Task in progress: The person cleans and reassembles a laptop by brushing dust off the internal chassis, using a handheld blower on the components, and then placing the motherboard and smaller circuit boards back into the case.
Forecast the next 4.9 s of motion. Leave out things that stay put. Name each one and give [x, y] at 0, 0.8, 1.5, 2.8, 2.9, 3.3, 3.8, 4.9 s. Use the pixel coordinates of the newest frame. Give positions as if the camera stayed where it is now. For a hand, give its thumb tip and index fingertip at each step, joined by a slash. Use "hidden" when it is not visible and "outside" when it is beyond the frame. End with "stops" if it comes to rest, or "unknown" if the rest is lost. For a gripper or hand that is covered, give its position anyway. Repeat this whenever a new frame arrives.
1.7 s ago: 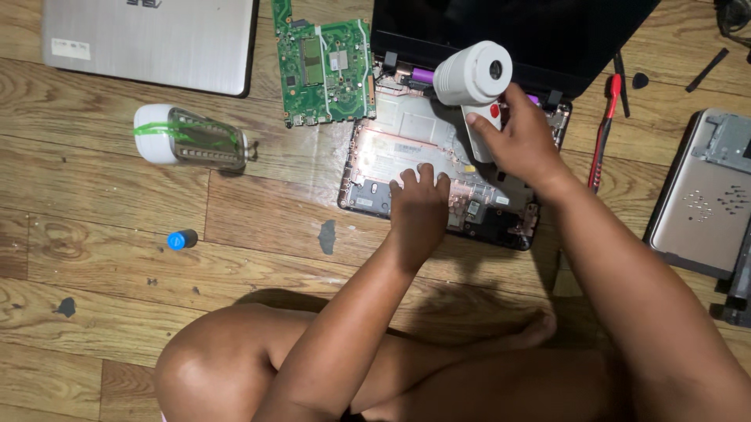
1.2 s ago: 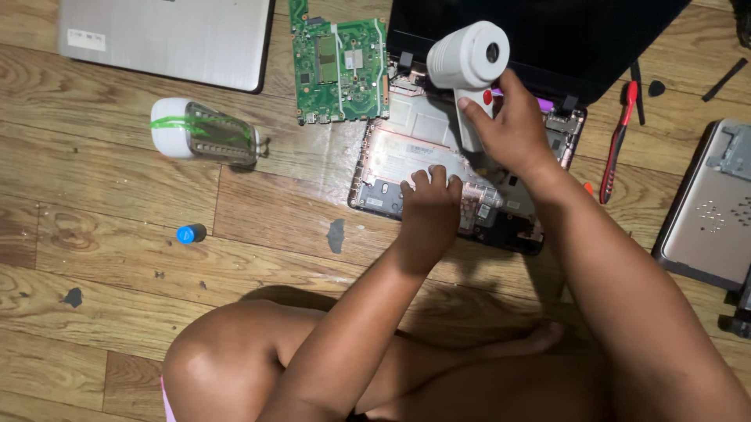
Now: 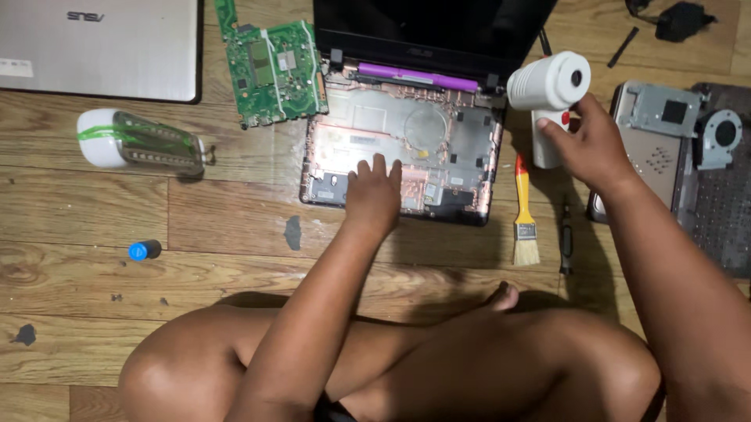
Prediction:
white handheld air blower: [548, 96] [500, 137] [454, 128] [428, 112] [480, 108] [565, 152] [579, 143] hidden
right hand: [543, 124]/[559, 100] [500, 168]/[506, 138] [457, 158]/[463, 124] [429, 143]/[432, 105] [481, 141]/[486, 105] [571, 179]/[574, 165] [578, 175]/[585, 153] [542, 191]/[543, 174]

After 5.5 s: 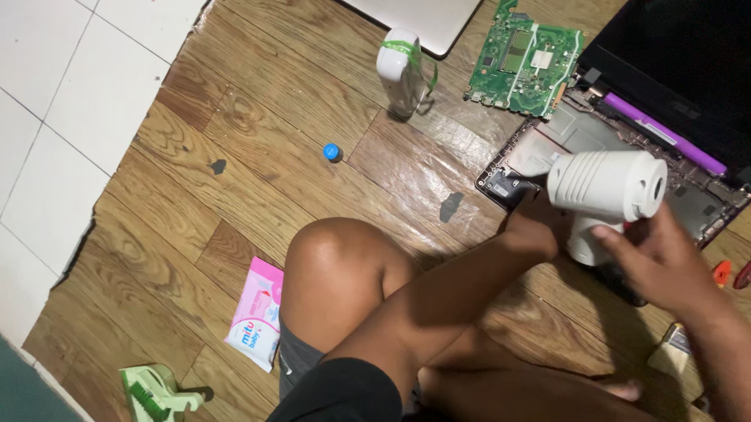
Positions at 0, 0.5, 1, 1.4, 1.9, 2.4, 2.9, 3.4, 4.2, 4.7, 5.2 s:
white handheld air blower: [603, 196] [662, 147] [688, 222] [713, 237] [621, 99] [552, 85] [608, 54] [691, 91] outside outside outside
left hand: [568, 224]/[577, 199] [577, 218]/[581, 188] [577, 217]/[579, 199] [550, 223]/[570, 203] [556, 230]/[574, 204] [578, 221]/[574, 211] [584, 221]/[580, 209] [581, 227]/[585, 208] [559, 242]/[584, 208] [562, 244]/[588, 209] [569, 233]/[585, 213]
right hand: [598, 230]/[618, 184] [616, 192]/[663, 154] [672, 261]/[699, 227] [710, 266]/[744, 228] [612, 130]/[639, 99] [547, 114]/[569, 83] [590, 84]/[617, 62] [670, 129]/[700, 93] outside outside outside

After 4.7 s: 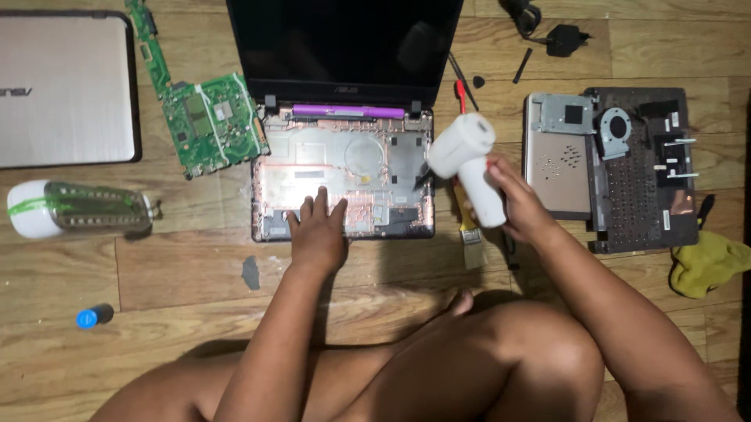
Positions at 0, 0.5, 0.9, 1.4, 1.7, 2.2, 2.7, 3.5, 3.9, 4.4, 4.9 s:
white handheld air blower: [466, 158] [490, 19] hidden hidden hidden hidden hidden hidden hidden hidden hidden
green laptop motherboard: [211, 123] [211, 123] [211, 123] [211, 123] [211, 123] [211, 123] [211, 123] [198, 117] [196, 116] [195, 122] [220, 150]
small green RAM stick: [197, 114] [197, 114] [197, 114] [197, 114] [197, 114] [197, 114] [197, 114] [184, 106] [185, 105] [184, 112] [211, 145]
left hand: [345, 239]/[343, 200] [340, 230]/[343, 205] [342, 232]/[345, 198] [338, 223]/[339, 197] [337, 224]/[338, 201] [340, 223]/[330, 189] [192, 161]/[210, 166] [189, 151]/[184, 145] [186, 152]/[180, 144] [219, 164]/[193, 151] [260, 182]/[229, 169]
right hand: [500, 162]/[477, 160] [497, 60]/[509, 20] [443, 63]/[434, 21] [406, 67]/[406, 35] [425, 80]/[431, 62] [398, 168]/[406, 135] [308, 216]/[316, 184] [306, 218]/[312, 191] [305, 220]/[311, 193] [305, 219]/[312, 191] [308, 191]/[319, 174]

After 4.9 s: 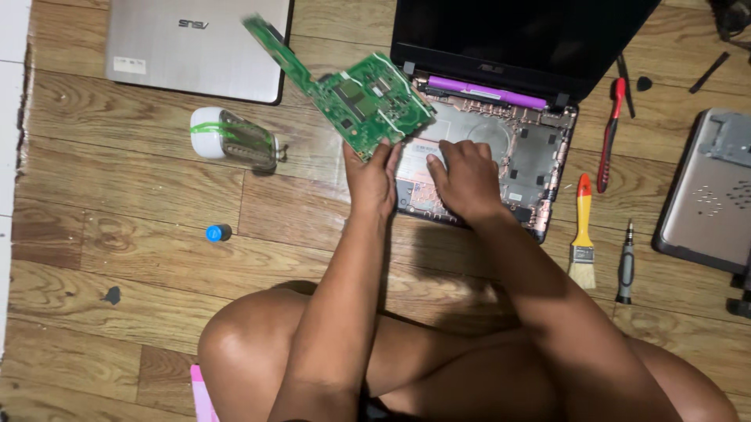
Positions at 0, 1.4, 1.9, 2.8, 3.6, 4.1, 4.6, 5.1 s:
green laptop motherboard: [361, 103] [402, 147] [407, 149] [435, 165] stops
small green RAM stick: [356, 97] [402, 148] [406, 149] [425, 152] stops
left hand: [387, 141]/[360, 122] [446, 179]/[447, 181] [436, 168]/[445, 177] [447, 197]/[446, 210] outside/[215, 373] outside [450, 287]/[453, 206] [412, 249]/[409, 202]
right hand: [431, 159]/[442, 144] [451, 150]/[453, 147] [457, 145]/[458, 140] [465, 141]/[473, 132] [522, 344]/[533, 295] [644, 357]/[679, 297] [498, 255]/[510, 217] [507, 231]/[513, 206]

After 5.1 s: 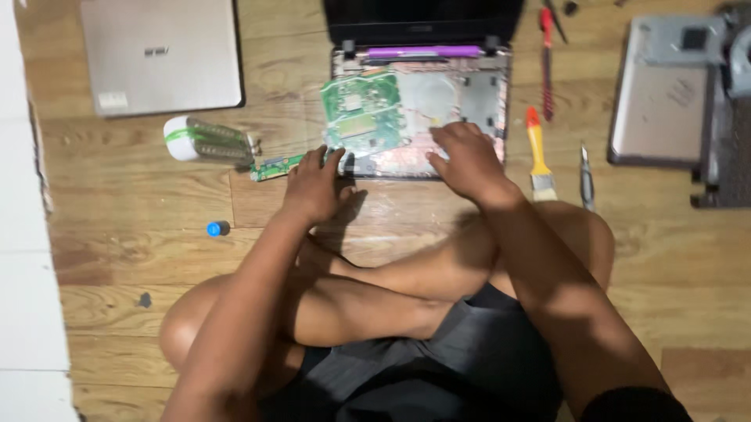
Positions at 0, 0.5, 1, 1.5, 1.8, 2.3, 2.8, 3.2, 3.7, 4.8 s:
left hand: [350, 192]/[339, 148] [344, 146]/[335, 117] [335, 133]/[327, 126] [333, 133]/[317, 122] [332, 137]/[322, 123] [335, 141]/[320, 124] stops
right hand: [432, 158]/[435, 135] [396, 148]/[403, 119] [386, 116]/[400, 108] [379, 124]/[397, 110] [380, 125]/[398, 110] [377, 128]/[394, 112] [376, 129]/[390, 122] stops

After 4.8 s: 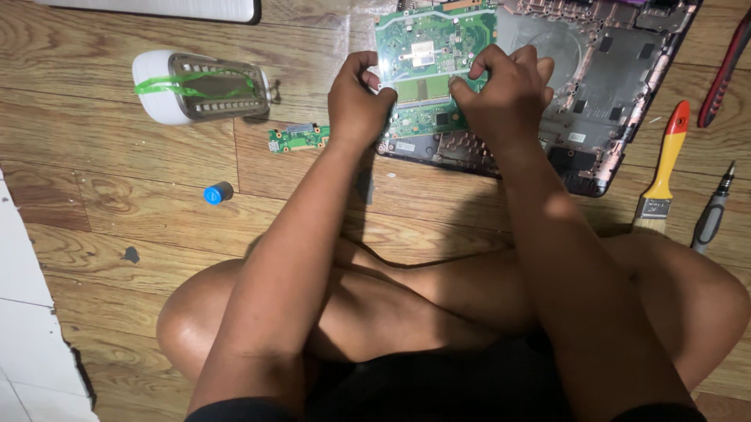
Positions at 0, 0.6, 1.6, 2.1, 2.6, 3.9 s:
green laptop motherboard: [426, 83] [425, 84] [430, 79] [434, 72] [430, 73] [434, 31]
small green RAM stick: [421, 89] [421, 89] [425, 86] [431, 81] [426, 65] [704, 182]
left hand: [390, 93]/[375, 61] [391, 94]/[375, 60] [396, 89]/[378, 58] [420, 92]/[412, 61] [412, 76]/[405, 70] [652, 203]/[659, 200]
right hand: [460, 84]/[477, 77] [463, 78]/[486, 71] [462, 83]/[477, 85] [462, 81]/[478, 81] [462, 82]/[478, 78] [725, 175]/[749, 158]

